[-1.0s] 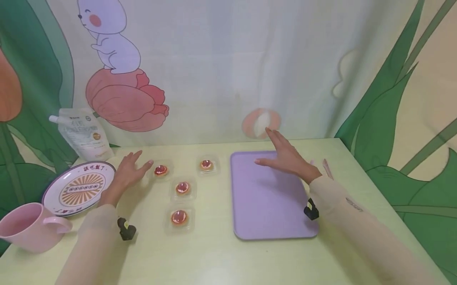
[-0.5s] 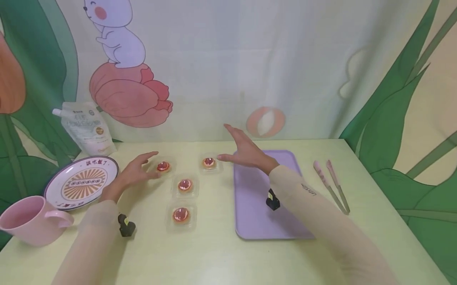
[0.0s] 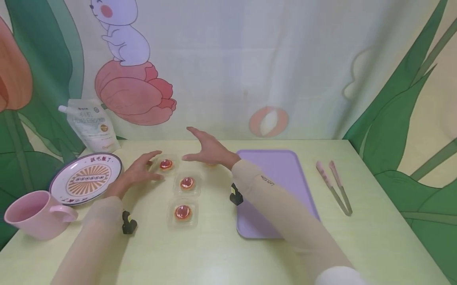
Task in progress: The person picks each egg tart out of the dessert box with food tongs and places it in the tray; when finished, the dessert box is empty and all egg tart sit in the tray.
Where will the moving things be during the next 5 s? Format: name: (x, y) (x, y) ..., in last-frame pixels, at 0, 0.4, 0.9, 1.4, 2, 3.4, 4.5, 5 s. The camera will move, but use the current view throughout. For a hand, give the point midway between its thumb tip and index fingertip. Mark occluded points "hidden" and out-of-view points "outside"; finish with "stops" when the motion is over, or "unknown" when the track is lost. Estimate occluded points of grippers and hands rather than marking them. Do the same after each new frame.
clear plastic dessert box lid: (166, 163) (166, 163) (166, 163) (166, 163) (165, 163) (166, 161) (161, 144) (158, 134)
left hand: (168, 163) (168, 164) (168, 164) (167, 163) (167, 161) (168, 162) (159, 145) (156, 132)
right hand: (189, 143) (174, 153) (170, 161) (172, 161) (171, 161) (169, 160) (170, 142) (172, 135)

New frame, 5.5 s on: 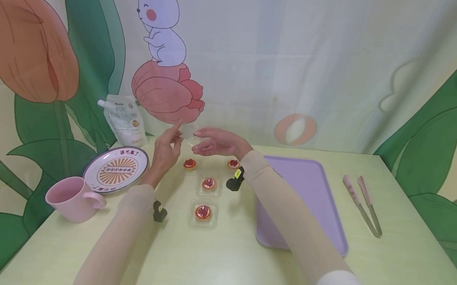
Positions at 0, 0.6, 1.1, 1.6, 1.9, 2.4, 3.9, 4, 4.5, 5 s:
clear plastic dessert box lid: (189, 137) (187, 138) (181, 140) (172, 150) (164, 156) (160, 166) (155, 176) stops
left hand: (185, 130) (183, 130) (177, 134) (168, 146) (163, 151) (156, 160) (151, 167) (151, 167) (149, 165) (159, 157)
right hand: (199, 134) (200, 128) (191, 137) (183, 151) (177, 156) (170, 164) (168, 172) (167, 173) (167, 172) (180, 154)

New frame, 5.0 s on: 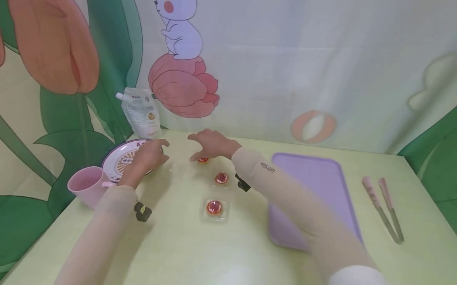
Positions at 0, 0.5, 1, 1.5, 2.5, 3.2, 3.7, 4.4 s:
left hand: (173, 151) (210, 146) (239, 153) (247, 158) stops
right hand: (193, 149) (229, 134) (256, 150) (256, 160) stops

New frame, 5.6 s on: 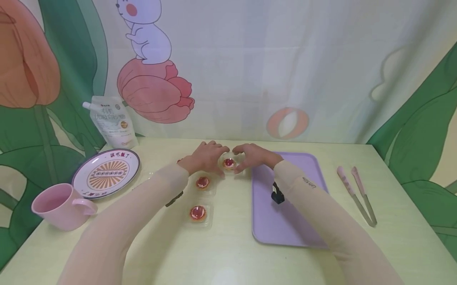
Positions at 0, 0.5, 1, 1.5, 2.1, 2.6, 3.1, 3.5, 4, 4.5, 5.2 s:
clear plastic dessert box lid: (229, 162) (230, 158) (227, 142) (227, 142) (223, 140) (214, 139) (212, 141) (208, 143) (206, 148) (205, 150) (204, 156)
left hand: (228, 162) (228, 157) (224, 142) (223, 139) (219, 135) (208, 135) (206, 138) (203, 140) (200, 144) (201, 147) (202, 151)
right hand: (233, 160) (234, 157) (233, 144) (235, 142) (232, 134) (222, 138) (220, 137) (216, 142) (212, 146) (212, 150) (212, 155)

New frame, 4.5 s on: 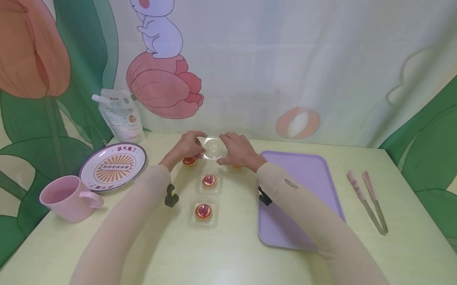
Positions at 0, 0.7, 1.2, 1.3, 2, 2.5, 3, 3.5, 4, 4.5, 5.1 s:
clear plastic dessert box lid: (213, 148) (212, 154) (211, 154) stops
left hand: (208, 144) (209, 149) (209, 150) (208, 150) (207, 152) (204, 151) (205, 151) (206, 152) (200, 171) (203, 178) (207, 178)
right hand: (220, 149) (219, 153) (218, 154) (218, 154) (218, 156) (217, 157) (218, 157) (222, 149) (222, 159) (216, 177) (214, 177)

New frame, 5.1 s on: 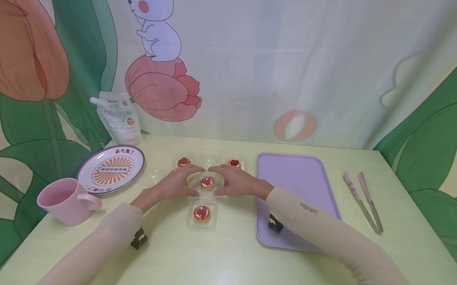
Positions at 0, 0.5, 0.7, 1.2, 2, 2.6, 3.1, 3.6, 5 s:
clear plastic dessert box lid: (206, 182) (206, 182) (206, 182) (206, 181) (207, 181) (206, 182) (207, 181) (205, 180) (209, 160)
left hand: (205, 179) (203, 180) (203, 180) (205, 179) (206, 179) (206, 179) (206, 179) (204, 179) (207, 151)
right hand: (212, 179) (211, 179) (211, 179) (210, 179) (210, 179) (210, 179) (209, 178) (208, 178) (216, 158)

